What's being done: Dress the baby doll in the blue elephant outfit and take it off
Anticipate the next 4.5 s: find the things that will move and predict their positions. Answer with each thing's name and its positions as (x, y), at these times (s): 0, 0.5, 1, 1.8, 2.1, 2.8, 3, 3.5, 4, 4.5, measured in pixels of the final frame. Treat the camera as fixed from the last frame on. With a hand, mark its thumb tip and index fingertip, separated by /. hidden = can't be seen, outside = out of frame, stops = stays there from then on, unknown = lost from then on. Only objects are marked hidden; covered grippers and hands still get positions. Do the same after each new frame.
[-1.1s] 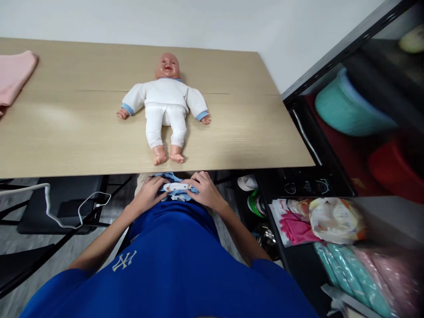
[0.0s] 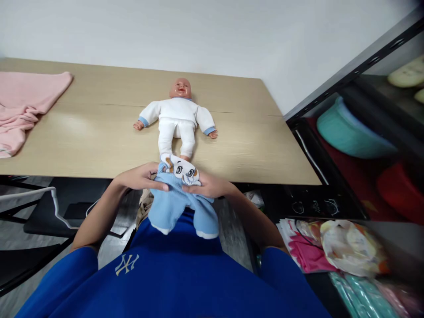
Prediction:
blue elephant baby outfit: (180, 194) (172, 190) (170, 191) (174, 163) (177, 169) (179, 169) (179, 166) (181, 149) (187, 148) (189, 144)
left hand: (170, 192)/(171, 185) (152, 208)/(156, 197) (155, 189)/(161, 190) (168, 162)/(166, 158) (163, 163)/(161, 160) (167, 171)/(164, 157) (163, 166)/(161, 153) (164, 155)/(165, 148) (182, 143)/(180, 139) (181, 149)/(180, 145)
right hand: (180, 194)/(169, 181) (178, 183)/(170, 177) (174, 190)/(165, 181) (176, 158)/(174, 157) (172, 164)/(173, 161) (179, 171)/(171, 151) (177, 165)/(173, 150) (181, 152)/(179, 143) (191, 147)/(193, 138) (197, 127)/(191, 135)

